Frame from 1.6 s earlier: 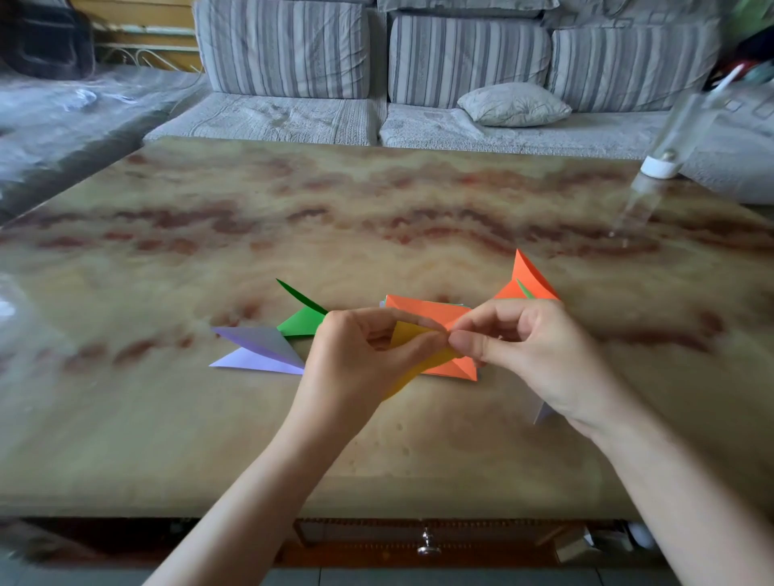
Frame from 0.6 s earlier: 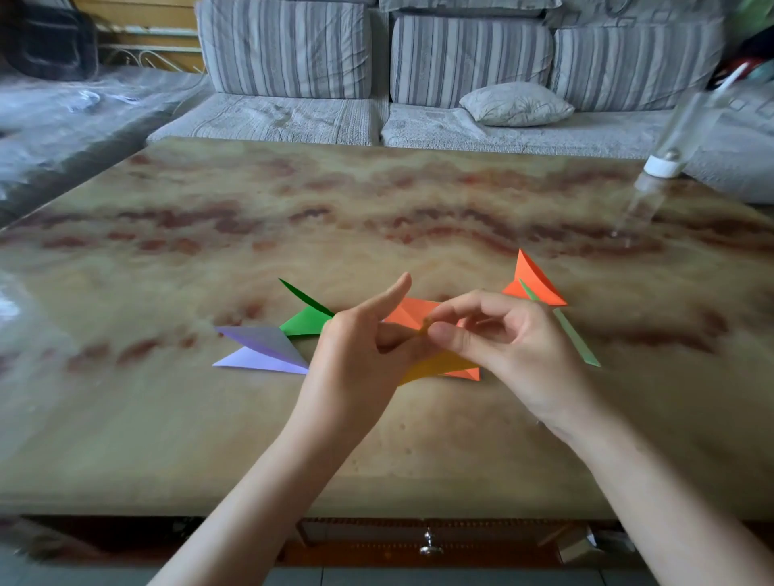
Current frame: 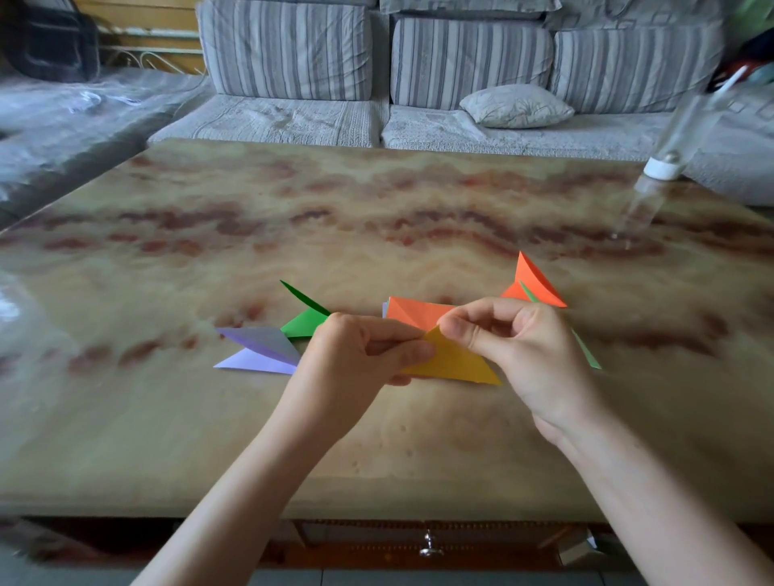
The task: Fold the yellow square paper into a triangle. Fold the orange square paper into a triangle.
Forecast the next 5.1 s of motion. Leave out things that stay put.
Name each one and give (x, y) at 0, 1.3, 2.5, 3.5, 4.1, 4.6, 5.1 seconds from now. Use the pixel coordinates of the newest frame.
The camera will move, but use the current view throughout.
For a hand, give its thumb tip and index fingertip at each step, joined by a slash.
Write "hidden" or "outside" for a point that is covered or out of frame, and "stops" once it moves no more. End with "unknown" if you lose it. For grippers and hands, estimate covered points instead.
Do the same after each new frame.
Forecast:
yellow origami paper: (449, 360) (422, 359) (279, 356) stops
orange origami paper: (421, 318) (421, 318) (421, 318) (405, 298) (436, 307) (440, 306) (450, 317)
left hand: (433, 347)/(448, 344) (393, 319)/(400, 314) (297, 289)/(300, 286) (383, 295)/(403, 285) (436, 321)/(433, 296) (423, 319)/(424, 296) (417, 312)/(430, 309)
right hand: (444, 320)/(440, 326) (419, 322)/(422, 328) (450, 323)/(437, 322) (437, 330)/(431, 306) (456, 301)/(472, 286) (460, 301)/(482, 276) (470, 299)/(466, 282)

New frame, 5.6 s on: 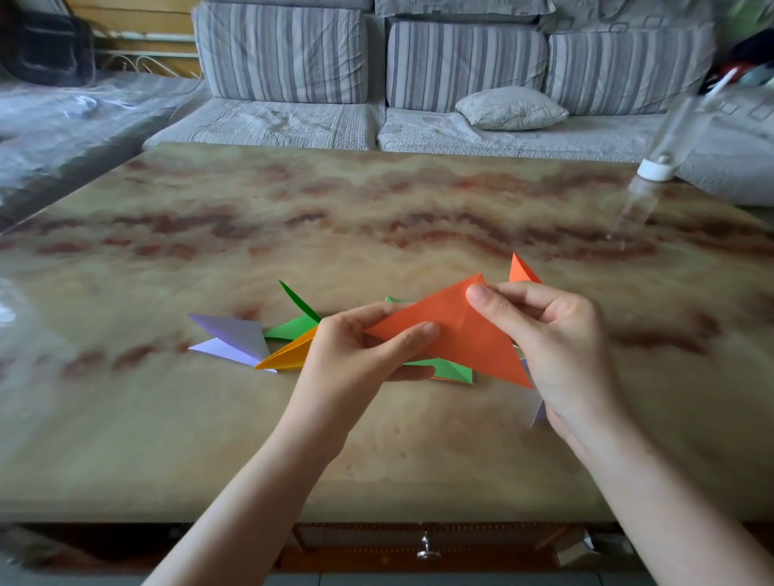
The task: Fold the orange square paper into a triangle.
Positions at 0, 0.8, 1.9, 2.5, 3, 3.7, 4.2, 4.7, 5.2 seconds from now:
orange origami paper: (457, 327) (457, 326) (427, 307) (426, 307) (415, 296) (410, 292) (399, 287) (419, 302) (420, 335)
left hand: (438, 327)/(440, 322) (435, 323)/(434, 325) (438, 327)/(431, 331) (437, 331)/(424, 337) (423, 315)/(410, 322) (417, 309)/(404, 319) (406, 302)/(394, 315) (426, 323)/(416, 326) (417, 303)/(419, 297)
right hand: (471, 285)/(465, 291) (468, 285)/(467, 294) (450, 328)/(435, 335) (438, 357)/(428, 353) (446, 347)/(433, 345) (452, 347)/(456, 345) (467, 329)/(455, 349) (449, 331)/(434, 318) (436, 352)/(441, 346)

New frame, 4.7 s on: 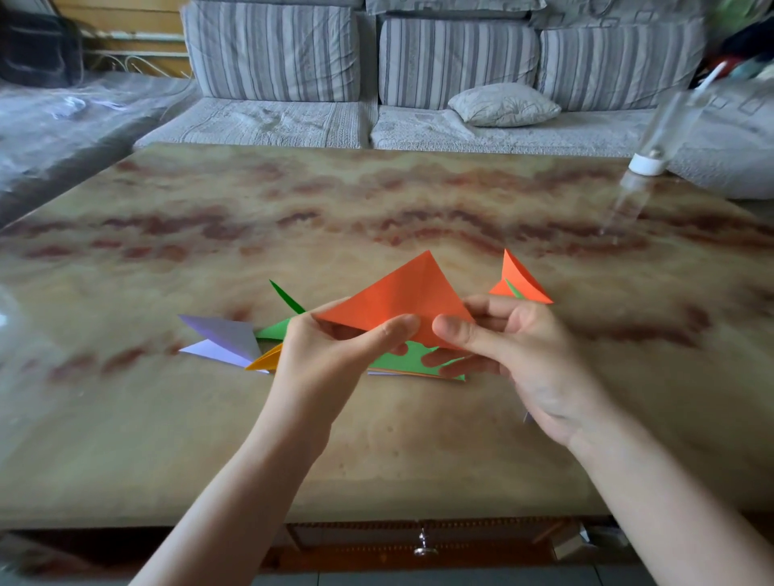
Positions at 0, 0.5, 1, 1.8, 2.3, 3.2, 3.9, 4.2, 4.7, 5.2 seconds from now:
orange origami paper: (409, 300) (410, 333) (401, 343) (411, 348) (408, 309) (408, 324) (412, 328) (413, 331) (401, 326) (406, 327)
left hand: (417, 321)/(406, 324) (406, 301)/(409, 295) (415, 304)/(416, 306) (430, 330)/(426, 321) (420, 322)/(419, 312) (447, 344)/(429, 325) (446, 352)/(437, 339) (447, 355)/(437, 344) (431, 347)/(425, 335) (435, 347)/(431, 327)
right hand: (439, 329)/(425, 315) (427, 350)/(432, 344) (424, 343)/(429, 347) (434, 337)/(442, 345) (423, 334)/(425, 320) (437, 329)/(431, 320) (460, 308)/(460, 308) (480, 288)/(468, 288) (503, 271)/(481, 282) (423, 328)/(428, 334)

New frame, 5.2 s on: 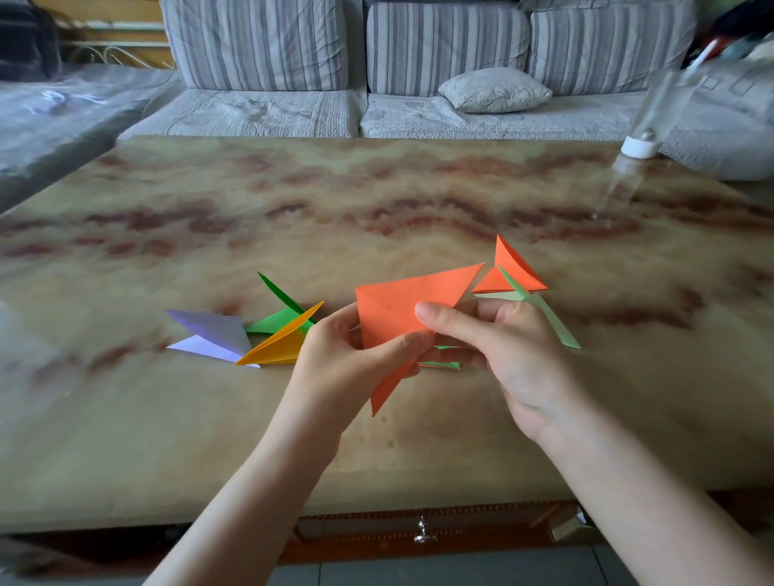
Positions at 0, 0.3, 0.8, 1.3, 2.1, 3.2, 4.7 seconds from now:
orange origami paper: (398, 317) (408, 303) (427, 288) (438, 280) (463, 260) (421, 316) (439, 351)
left hand: (428, 335)/(423, 316) (434, 332)/(423, 325) (426, 339)/(417, 331) (417, 349)/(406, 334) (415, 336)/(403, 314) (401, 318)/(398, 301) (423, 332)/(419, 276)
right hand: (415, 317)/(420, 323) (431, 301)/(435, 313) (447, 285)/(452, 295) (457, 278)/(458, 287) (482, 263)/(479, 261) (447, 331)/(422, 315) (429, 294)/(417, 290)

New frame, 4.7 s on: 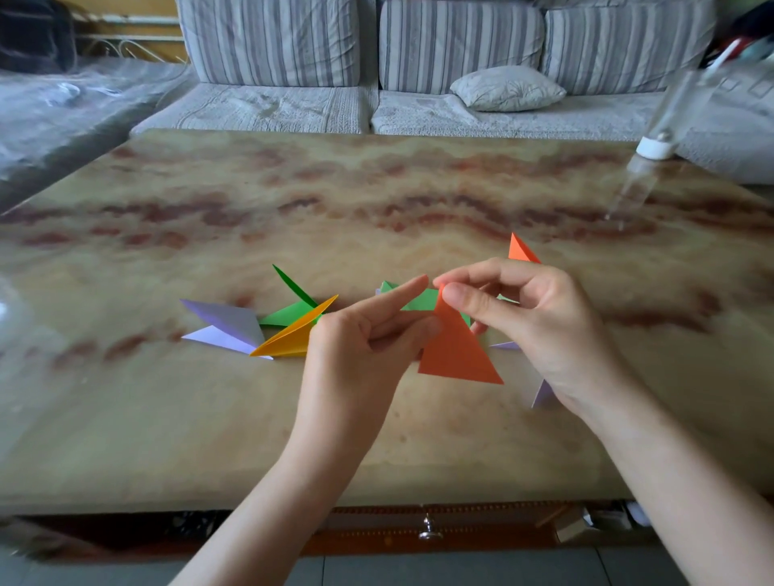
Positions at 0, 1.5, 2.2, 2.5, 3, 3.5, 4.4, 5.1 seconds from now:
orange origami paper: (455, 347) (422, 331) (428, 344) (437, 354) (445, 341) (463, 316) (424, 349) (385, 337)
left hand: (439, 327)/(436, 272) (423, 301)/(432, 305) (426, 306)/(434, 308) (436, 315)/(443, 318) (428, 324)/(434, 324) (404, 323)/(409, 329) (424, 305)/(424, 313) (372, 285)/(379, 296)
right hand: (447, 288)/(434, 285) (450, 302)/(447, 300) (435, 313)/(439, 321) (432, 318)/(433, 318) (441, 300)/(444, 310) (466, 278)/(469, 287) (419, 308)/(418, 316) (408, 343)/(408, 344)

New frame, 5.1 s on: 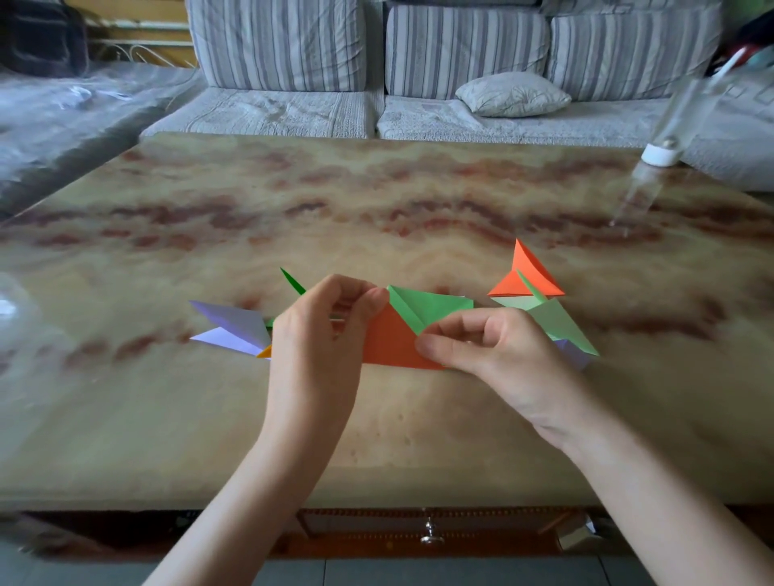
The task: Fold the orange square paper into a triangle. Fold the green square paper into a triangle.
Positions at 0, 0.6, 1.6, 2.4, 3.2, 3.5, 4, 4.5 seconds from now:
orange origami paper: (391, 341) (300, 341) (252, 360) stops
green origami paper: (426, 312) (426, 312) (421, 318) (416, 299) (431, 310) (437, 317) stops
left hand: (378, 289)/(385, 300) (297, 296)/(297, 303) (382, 308)/(390, 322) (363, 258)/(419, 295) (419, 313)/(420, 267) (421, 318)/(426, 279) stops
right hand: (413, 346)/(413, 348) (415, 346)/(421, 351) (426, 342)/(417, 333) (471, 292)/(454, 287) (458, 298)/(462, 279) (456, 292)/(458, 295) (451, 298)/(458, 294) (452, 299)/(457, 293)

